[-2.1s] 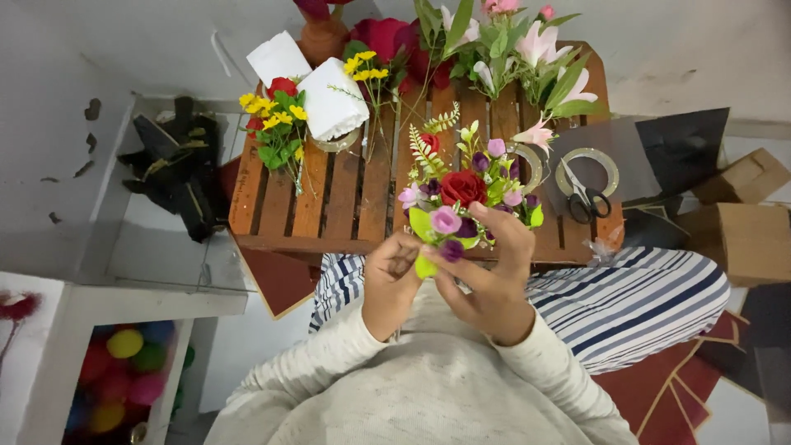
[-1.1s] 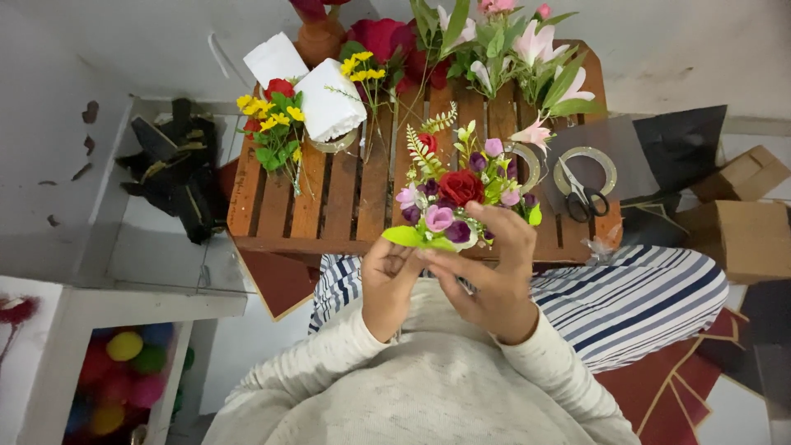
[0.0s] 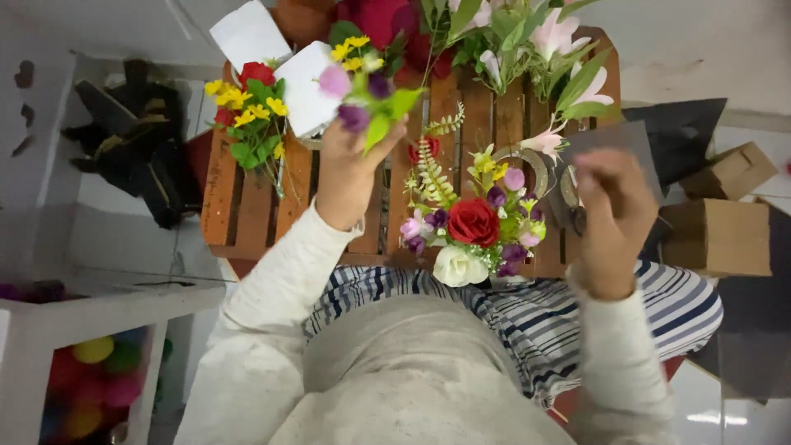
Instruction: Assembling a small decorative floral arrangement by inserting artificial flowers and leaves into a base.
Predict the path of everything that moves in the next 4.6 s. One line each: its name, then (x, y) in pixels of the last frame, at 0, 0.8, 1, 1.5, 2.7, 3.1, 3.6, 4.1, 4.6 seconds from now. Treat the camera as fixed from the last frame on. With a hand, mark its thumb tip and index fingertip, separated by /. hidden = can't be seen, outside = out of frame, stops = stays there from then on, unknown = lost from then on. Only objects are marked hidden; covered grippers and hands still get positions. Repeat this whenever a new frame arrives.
pink and purple bud sprig with green leaves: (363, 101) (542, 57) (634, 55) (589, 105) (527, 235) (516, 213) (480, 164) (501, 193) (490, 172)
flower arrangement with red and white roses: (473, 226) (473, 226) (473, 226) (472, 239) (479, 281) (475, 269) (474, 247) (489, 251) (493, 241)
left hand: (405, 131)/(395, 96) (437, 115)/(444, 58) (386, 216)/(422, 169) (433, 224)/(443, 196) (441, 246)/(464, 200) (429, 257)/(454, 211) (430, 245)/(453, 200) (443, 248)/(460, 205) (454, 258)/(461, 223)
right hand: (579, 183)/(577, 167) (496, 95)/(497, 84) (575, 118)/(574, 106) (525, 161)/(523, 157) (536, 251)/(522, 248) (518, 241)/(516, 226) (531, 235)/(510, 207) (541, 242)/(521, 218) (545, 248)/(523, 221)

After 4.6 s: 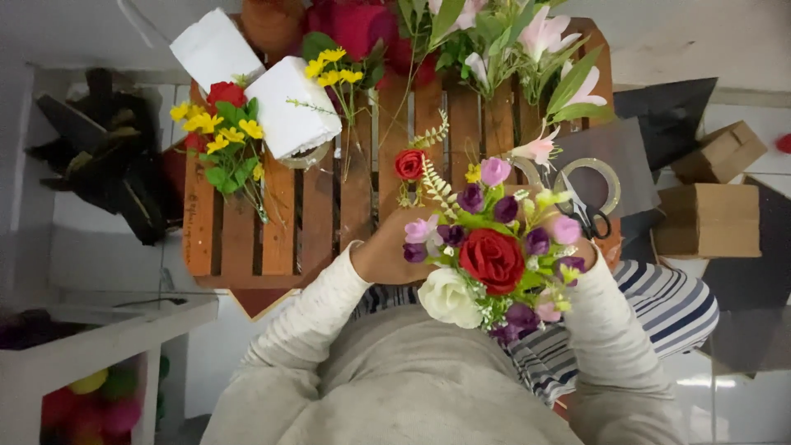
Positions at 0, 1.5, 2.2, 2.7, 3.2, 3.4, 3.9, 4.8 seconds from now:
pink and purple bud sprig with green leaves: (489, 193) (431, 147) (431, 193) (458, 230) stops
flower arrangement with red and white roses: (491, 262) (463, 190) (462, 238) (481, 270) stops
pink and purple bud sprig with green leaves: hidden hidden hidden hidden (541, 236) (541, 236) (541, 236) (467, 373)
left hand: (447, 273)/(454, 236) (421, 239)/(419, 195) (429, 253)/(426, 222) (398, 255)/(394, 199) (440, 348)/(443, 325) (550, 384)/(562, 379) (541, 351)/(546, 337) (491, 410)/(506, 395)
right hand: (542, 257)/(519, 226) (490, 241)/(488, 208) (485, 254)/(489, 218) (497, 279)/(512, 204) (610, 232)/(601, 224) (592, 235)/(578, 232) (539, 268)/(549, 271) (480, 412)/(490, 405)

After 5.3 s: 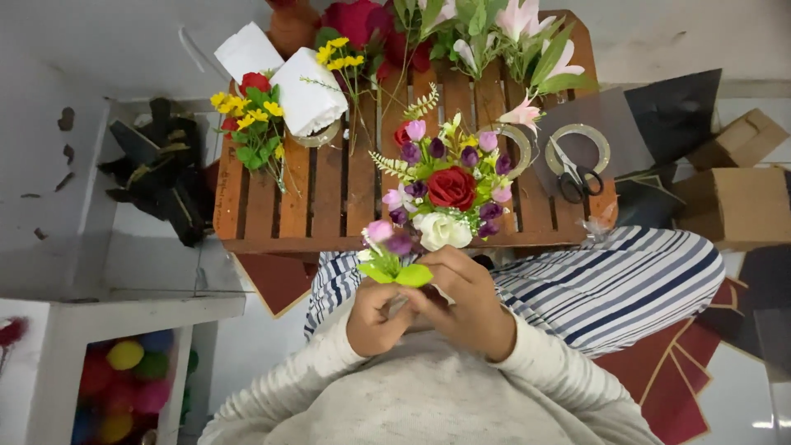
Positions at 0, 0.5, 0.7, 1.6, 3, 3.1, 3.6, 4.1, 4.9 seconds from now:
pink and purple bud sprig with green leaves: (419, 143) (419, 143) (419, 143) (419, 143) (414, 129) (417, 128) (420, 127) (409, 131) (409, 131)
pink and purple bud sprig with green leaves: (391, 256) (381, 273) (379, 267) (542, 156) (518, 145) (520, 143) (518, 141) (545, 148) (429, 237)
left hand: (414, 296)/(428, 302) (397, 305)/(404, 308) (394, 295)/(402, 297) (418, 203)/(416, 196) (407, 199)/(420, 183) (410, 199)/(420, 183) (415, 196)/(424, 193) (400, 207)/(412, 193) (432, 265)/(435, 240)
right hand: (403, 286)/(409, 277) (394, 292)/(393, 285) (398, 284)/(392, 281) (518, 210)/(533, 177) (489, 210)/(492, 199) (496, 213)/(495, 202) (498, 219)/(499, 196) (506, 213)/(513, 186) (463, 257)/(467, 246)

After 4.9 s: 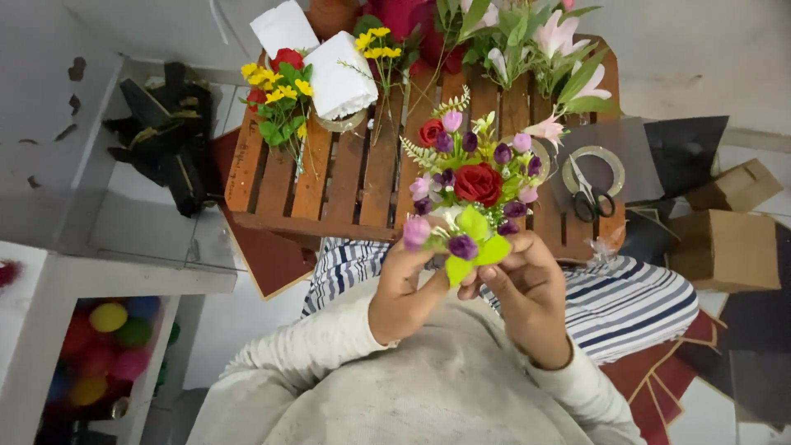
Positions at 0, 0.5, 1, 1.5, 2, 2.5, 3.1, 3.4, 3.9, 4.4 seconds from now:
pink and purple bud sprig with green leaves: (455, 241) (440, 253) (441, 275) (388, 246) (432, 285) (418, 257) (450, 293) (448, 294) (457, 284) (452, 280)
left hand: (461, 271)/(470, 246) (450, 262)/(448, 256) (449, 272)/(447, 281) (405, 249)/(403, 250) (435, 271)/(434, 270) (419, 257)/(423, 263) (445, 283)/(451, 292) (448, 290)/(445, 296) (450, 280)/(463, 288) (443, 283)/(461, 279)
right hand: (489, 265)/(494, 254) (464, 263)/(478, 255) (465, 287)/(447, 285) (474, 272)/(457, 264) (445, 263)/(435, 255) (530, 235)/(522, 232) (483, 258)/(451, 240) (456, 278)/(453, 272) (497, 245)/(489, 244) (478, 265)/(460, 272)

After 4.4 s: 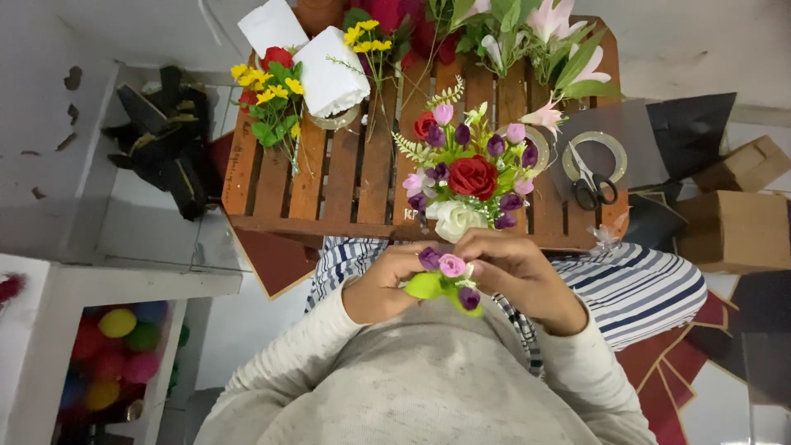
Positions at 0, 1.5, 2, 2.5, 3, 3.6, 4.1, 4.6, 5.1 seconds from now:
pink and purple bud sprig with green leaves: (446, 278) (437, 269) (442, 236) (445, 222) (459, 217) (447, 222) (451, 225) (441, 231) (449, 246)
left hand: (438, 282)/(456, 277) (428, 260)/(436, 264) (428, 240)/(434, 244) (419, 229)/(428, 234) (430, 238)/(436, 242) (420, 236)/(427, 238) (427, 237)/(430, 238) (425, 241)/(429, 240) (431, 248)/(439, 250)
right hand: (472, 262)/(454, 270) (464, 258)/(461, 252) (449, 260)/(445, 263) (478, 243)/(460, 253) (438, 261)/(442, 231) (444, 266)/(429, 264) (437, 276)/(435, 247) (444, 275)/(420, 261) (452, 262)/(459, 236)

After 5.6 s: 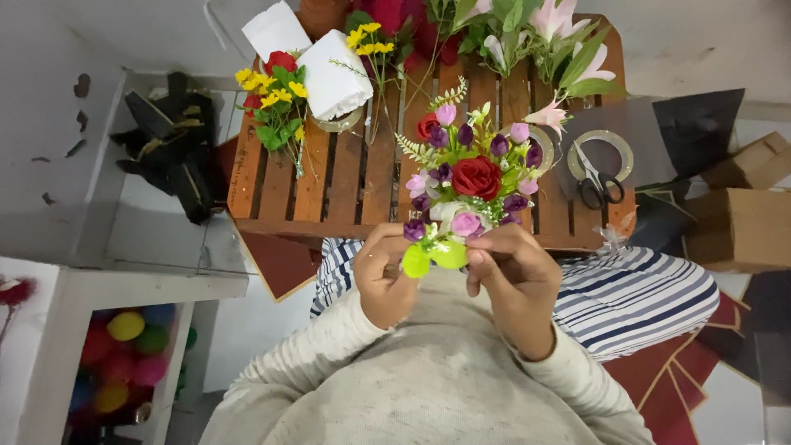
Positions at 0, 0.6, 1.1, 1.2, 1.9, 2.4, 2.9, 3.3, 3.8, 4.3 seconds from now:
pink and purple bud sprig with green leaves: (441, 237) (448, 270) (461, 271) (460, 275) (461, 273) (451, 240) (458, 236) (458, 232) (468, 240) (460, 234)
left hand: (415, 250)/(426, 243) (439, 269)/(445, 259) (444, 267)/(453, 260) (443, 268)/(454, 261) (444, 262)/(456, 258) (432, 250)/(439, 237) (438, 243)/(444, 242) (437, 238)/(446, 237) (442, 248)/(455, 236) (433, 242)/(452, 230)
right hand: (473, 251)/(470, 247) (458, 254)/(448, 244) (465, 265)/(463, 233) (461, 270)/(461, 247) (464, 271)/(467, 257) (507, 243)/(506, 237) (466, 265)/(446, 251) (476, 260)/(466, 262) (450, 260)/(430, 239) (453, 275)/(437, 266)

